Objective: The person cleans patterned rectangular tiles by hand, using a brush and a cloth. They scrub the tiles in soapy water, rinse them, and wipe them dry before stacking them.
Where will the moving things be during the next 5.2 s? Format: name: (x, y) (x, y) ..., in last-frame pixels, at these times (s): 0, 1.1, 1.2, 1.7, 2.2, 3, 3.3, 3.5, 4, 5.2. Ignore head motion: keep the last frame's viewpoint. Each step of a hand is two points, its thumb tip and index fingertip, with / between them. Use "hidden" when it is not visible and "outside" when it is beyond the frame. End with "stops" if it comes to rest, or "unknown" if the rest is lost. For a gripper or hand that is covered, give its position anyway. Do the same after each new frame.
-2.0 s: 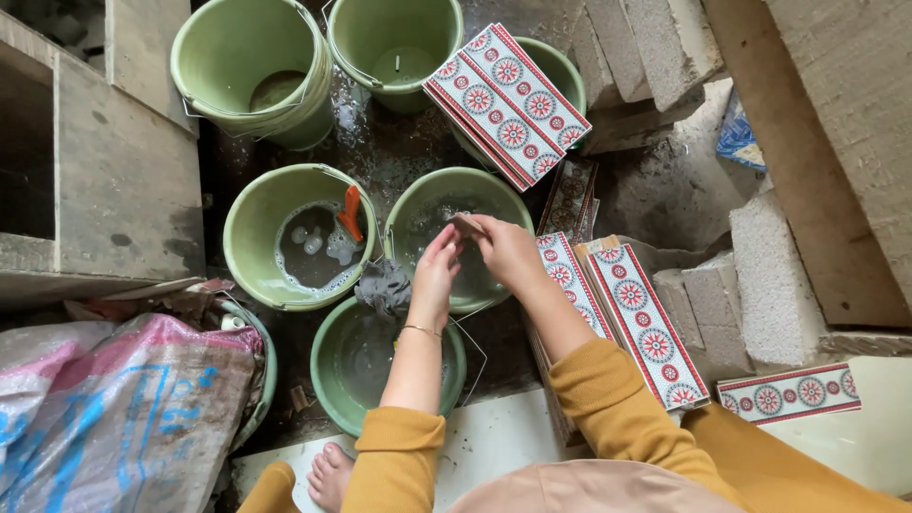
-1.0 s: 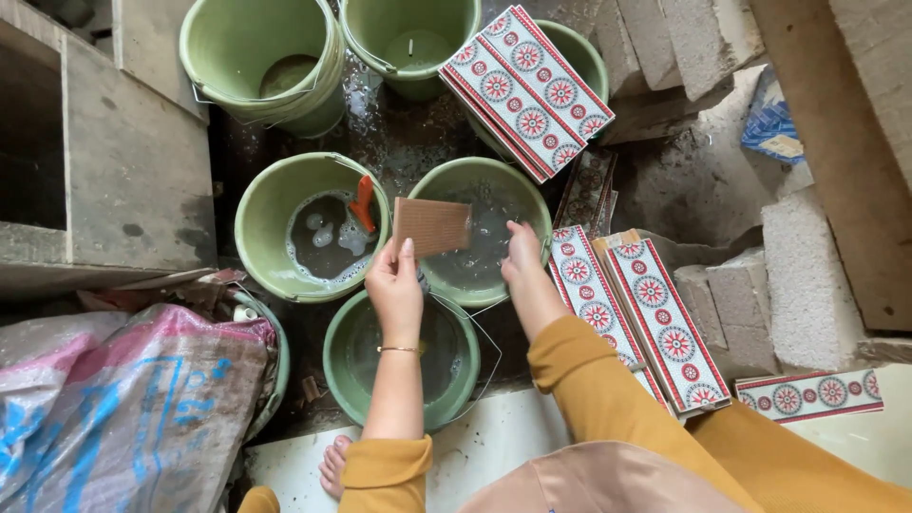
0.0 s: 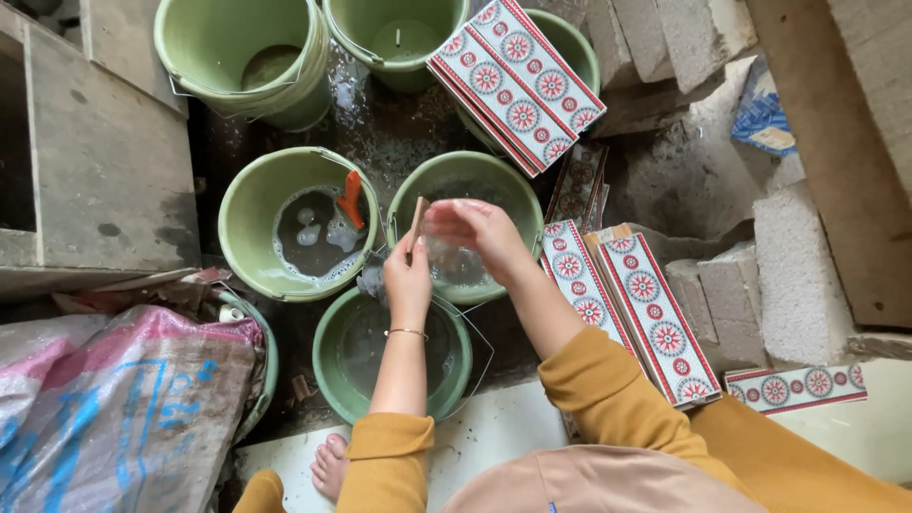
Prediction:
red and white patterned tile: (418, 225) (531, 225) (533, 220) (517, 232) (504, 230) (481, 217) (485, 221) (473, 227) (522, 220) (424, 198)
left hand: (423, 239)/(419, 227) (534, 217)/(504, 192) (549, 221)/(517, 191) (433, 210)/(441, 217) (544, 228)/(525, 206) (470, 215)/(450, 217) (488, 192)/(466, 182) (485, 186)/(457, 177) (427, 218)/(428, 221) (424, 217)/(430, 213)
right hand: (452, 203)/(433, 205) (588, 213)/(585, 179) (608, 203)/(600, 173) (577, 225)/(574, 204) (580, 226)/(572, 208) (485, 201)/(486, 189) (528, 182)/(522, 194) (522, 191)/(520, 196) (564, 183)/(558, 205) (447, 176)/(437, 196)

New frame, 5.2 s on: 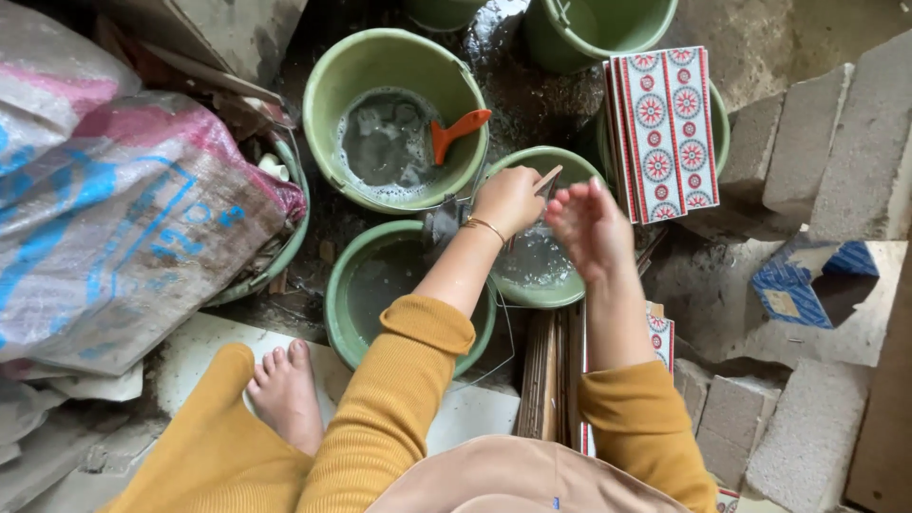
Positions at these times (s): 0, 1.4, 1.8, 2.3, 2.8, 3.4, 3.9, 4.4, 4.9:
red and white patterned tile: (546, 181) (614, 188) (617, 189) (553, 192) (514, 215) (561, 242) (612, 166) (646, 156) (618, 163)
left hand: (536, 198)/(538, 197) (643, 167)/(645, 146) (593, 121)/(586, 109) (549, 197)/(541, 187) (508, 203)/(498, 189) (541, 202)/(548, 205) (579, 165)/(582, 150) (591, 244)/(584, 225) (584, 219)/(580, 192)
right hand: (597, 178)/(575, 190) (599, 236)/(621, 211) (668, 265)/(659, 262) (628, 265)/(615, 252) (587, 222)/(573, 222) (569, 181)/(582, 142) (595, 253)/(598, 245) (617, 249)/(621, 238) (602, 249)/(636, 225)

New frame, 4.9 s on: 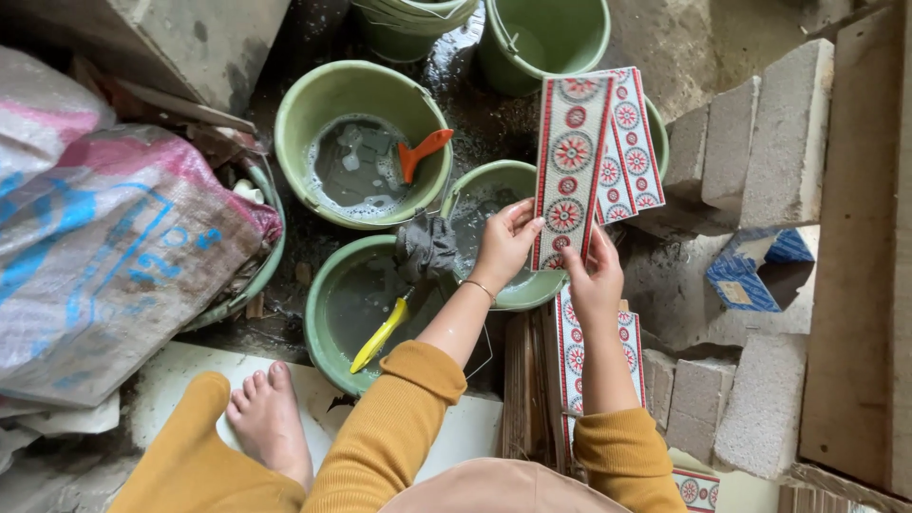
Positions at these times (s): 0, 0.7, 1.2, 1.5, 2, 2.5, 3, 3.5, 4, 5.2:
red and white patterned tile: (570, 168) (632, 131) (634, 123) (631, 125) (631, 123) (638, 124) (640, 136) stops
red and white patterned tile: (628, 378) (628, 378) (628, 378) (628, 378) (628, 378) (628, 378) (607, 369) (614, 365) (682, 373) (400, 104)
left hand: (545, 221)/(540, 197) (606, 209)/(595, 167) (610, 219)/(608, 169) (608, 220)/(606, 170) (594, 225)/(601, 175) (598, 232)/(594, 175) (589, 355)/(592, 311) (589, 399)/(593, 364) (610, 341)/(610, 305) outside/(342, 55)
right hand: (563, 245)/(592, 222) (624, 203)/(655, 149) (633, 185)/(653, 144) (639, 180)/(651, 145) (632, 180)/(660, 157) (631, 190)/(662, 158) (602, 308)/(611, 290) (607, 346)/(636, 324) (662, 329)/(701, 277) (417, 267)/(419, 240)

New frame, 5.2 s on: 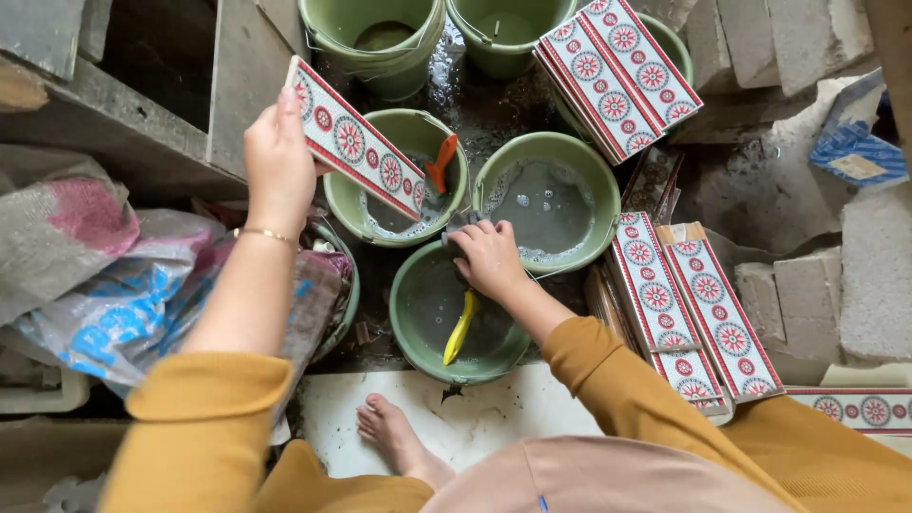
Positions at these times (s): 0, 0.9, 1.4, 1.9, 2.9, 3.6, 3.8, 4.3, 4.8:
red and white patterned tile: (356, 143) (355, 138) (352, 153) (365, 144) (366, 158) (373, 164) (372, 168) (372, 164) (378, 162)
orange-handled brush: (439, 167) (402, 148) (416, 180) (419, 201) (413, 190) (364, 141) (355, 151) (344, 165) (329, 205)
left hand: (286, 93)/(319, 126) (352, 135)/(363, 131) (350, 151)/(350, 141) (333, 187)/(337, 180) (355, 220)/(343, 214) (401, 243)/(393, 211) (402, 248)/(392, 214) (402, 258)/(392, 223) (411, 255)/(399, 228)
right hand: (459, 260)/(452, 237) (425, 155)/(417, 144) (438, 190)/(429, 174) (426, 209)/(420, 195) (419, 194)/(414, 181) (363, 146)/(362, 131) (356, 139)/(354, 125) (343, 154)/(340, 139) (332, 194)/(328, 180)

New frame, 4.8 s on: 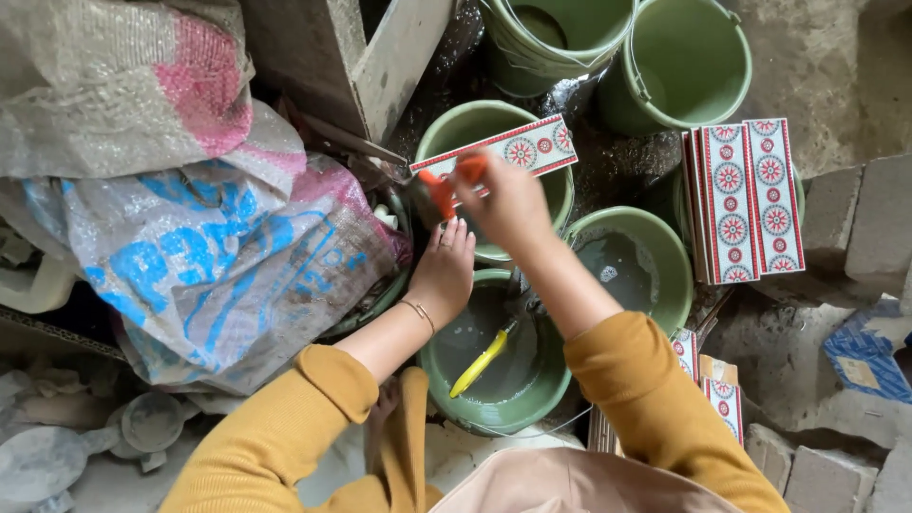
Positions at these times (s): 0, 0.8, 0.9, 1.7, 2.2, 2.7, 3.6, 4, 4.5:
orange-handled brush: (442, 191) (597, 131) (608, 125) (570, 138) (559, 122) (585, 142) (580, 148) (492, 222) (565, 165)
left hand: (468, 269)/(470, 235) (462, 247)/(461, 206) (461, 246)/(461, 207) (460, 242)/(463, 208) (455, 246)/(460, 211) (455, 239)/(460, 212) (455, 243)/(461, 211) (453, 246)/(455, 210) (456, 256)/(459, 225)
right hand: (454, 182)/(460, 166) (621, 107)/(632, 106) (632, 101)/(645, 101) (593, 120)/(598, 117) (572, 112)/(581, 98) (607, 133)/(616, 123) (598, 151)/(605, 138) (498, 237)/(497, 225) (584, 167)/(589, 154)

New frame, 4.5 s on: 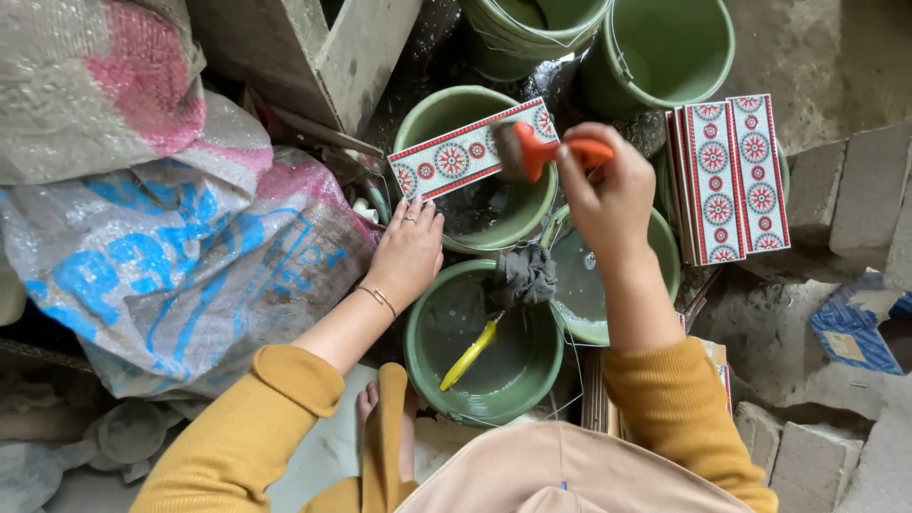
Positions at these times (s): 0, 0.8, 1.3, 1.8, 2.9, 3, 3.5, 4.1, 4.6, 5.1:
red and white patterned tile: (475, 150) (472, 153) (474, 152) (488, 130) (478, 166) stops
orange-handled brush: (540, 151) (433, 159) (601, 109) (633, 92) (466, 216) (478, 218) (617, 129) (584, 140) (592, 136) (569, 141)
left hand: (438, 249)/(439, 216) (436, 251)/(428, 233) (450, 200)/(466, 165) (452, 137)/(471, 124) (437, 220)/(439, 149) (442, 216)/(436, 151) stops
right hand: (559, 152)/(564, 139) (435, 158)/(445, 146) (622, 106)/(627, 98) (679, 106)/(687, 92) (471, 228)/(466, 216) (488, 227)/(485, 210) (643, 114)/(647, 113) (604, 136)/(611, 124) (608, 142)/(614, 130) (579, 144)/(586, 133)

